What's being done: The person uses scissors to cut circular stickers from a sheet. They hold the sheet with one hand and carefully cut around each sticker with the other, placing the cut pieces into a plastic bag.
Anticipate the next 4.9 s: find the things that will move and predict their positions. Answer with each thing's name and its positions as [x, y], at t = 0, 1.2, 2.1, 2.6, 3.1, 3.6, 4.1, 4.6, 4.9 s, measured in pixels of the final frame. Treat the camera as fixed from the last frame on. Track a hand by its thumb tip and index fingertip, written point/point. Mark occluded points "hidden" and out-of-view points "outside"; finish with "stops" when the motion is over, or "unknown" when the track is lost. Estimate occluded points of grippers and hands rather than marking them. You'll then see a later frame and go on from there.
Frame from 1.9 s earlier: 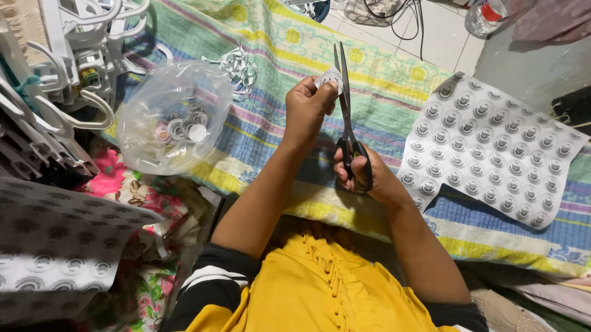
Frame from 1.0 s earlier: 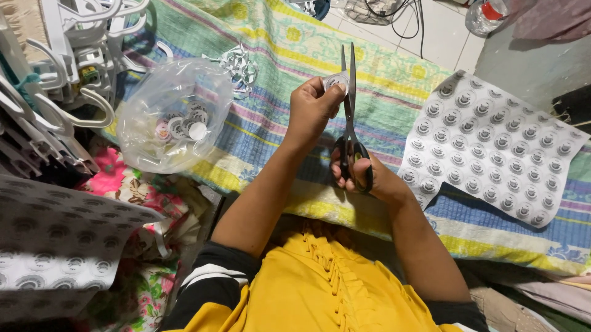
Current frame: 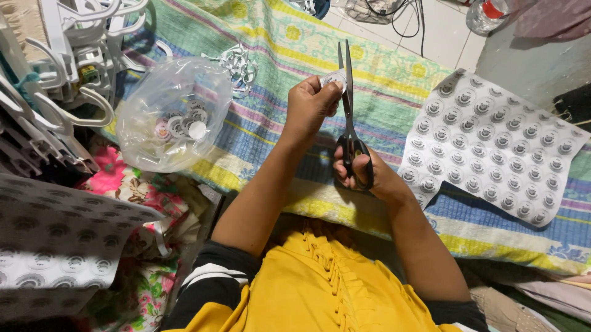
small round printed sticker: [334, 81] [329, 80] [330, 83] [327, 83] [322, 82] [327, 79] [330, 84] stops
right hand: [364, 158]/[336, 157] [358, 162]/[338, 157] [362, 159]/[338, 158] [361, 159]/[339, 159] [360, 159]/[341, 160] [353, 153]/[338, 155] [360, 159]/[335, 158] stops

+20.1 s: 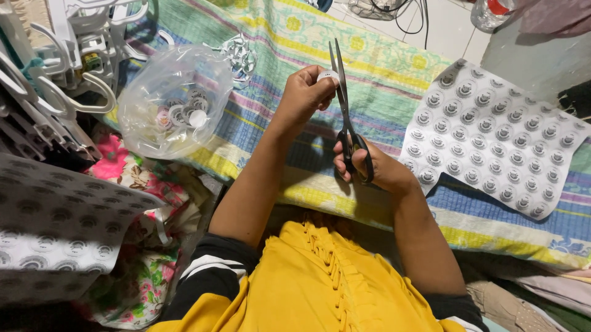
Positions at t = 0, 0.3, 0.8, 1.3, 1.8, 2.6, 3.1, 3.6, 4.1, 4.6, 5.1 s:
black-handled scissors: [346, 118] [346, 118] [347, 117] [345, 117] [357, 109] [354, 98] [414, 93] [494, 177] [510, 183] [501, 199] [467, 166]
small round printed sticker: [328, 77] [328, 77] [325, 77] [324, 77] [330, 64] hidden hidden hidden hidden hidden hidden
white sheet of round stickers: [490, 137] [490, 137] [490, 137] [490, 137] [490, 137] [490, 137] [490, 137] [490, 137] [490, 137] [487, 132] [435, 126]
left hand: [336, 81]/[332, 85] [335, 84]/[330, 85] [334, 84]/[330, 85] [331, 85]/[329, 85] [328, 63]/[332, 65] [172, 99]/[177, 104] [341, 117]/[348, 94] [325, 78]/[328, 82] [314, 74]/[319, 69] [411, 131]/[407, 129] [376, 161]/[370, 158]
right hand: [359, 154]/[336, 154] [363, 152]/[337, 155] [360, 148]/[338, 154] [358, 147]/[340, 154] [366, 138]/[342, 140] [342, 121]/[340, 125] [401, 113]/[384, 114] [476, 203]/[456, 192] [489, 212]/[471, 199] [477, 222]/[461, 210] [407, 185]/[423, 178]

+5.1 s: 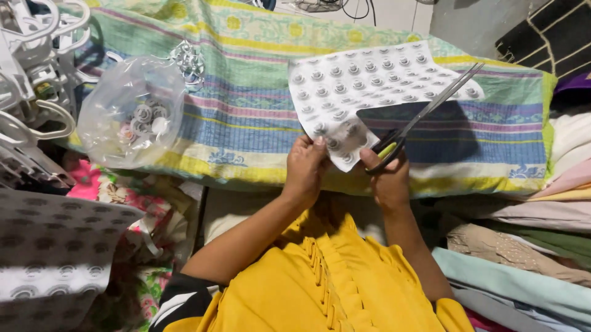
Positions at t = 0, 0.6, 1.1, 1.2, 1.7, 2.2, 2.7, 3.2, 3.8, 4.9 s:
black-handled scissors: [415, 122] [424, 119] [402, 81] [387, 110] [350, 192] [337, 158] [335, 156] stops
white sheet of round stickers: [371, 90] [366, 102] [270, 75] [266, 73] [258, 75] [266, 76] stops
left hand: [322, 137]/[319, 136] [336, 131]/[334, 133] [311, 141]/[309, 143] [310, 138]/[309, 140] [299, 127]/[315, 133] [303, 133]/[316, 137] [304, 135]/[315, 136] [302, 136]/[314, 137] stops
right hand: [363, 154]/[379, 144] [390, 172]/[397, 154] [386, 113]/[375, 113] [387, 147]/[363, 138] [372, 235]/[341, 211] [350, 197]/[329, 188] [348, 195]/[329, 186] [347, 189]/[329, 188] [340, 190]/[328, 187] [336, 182]/[331, 188]

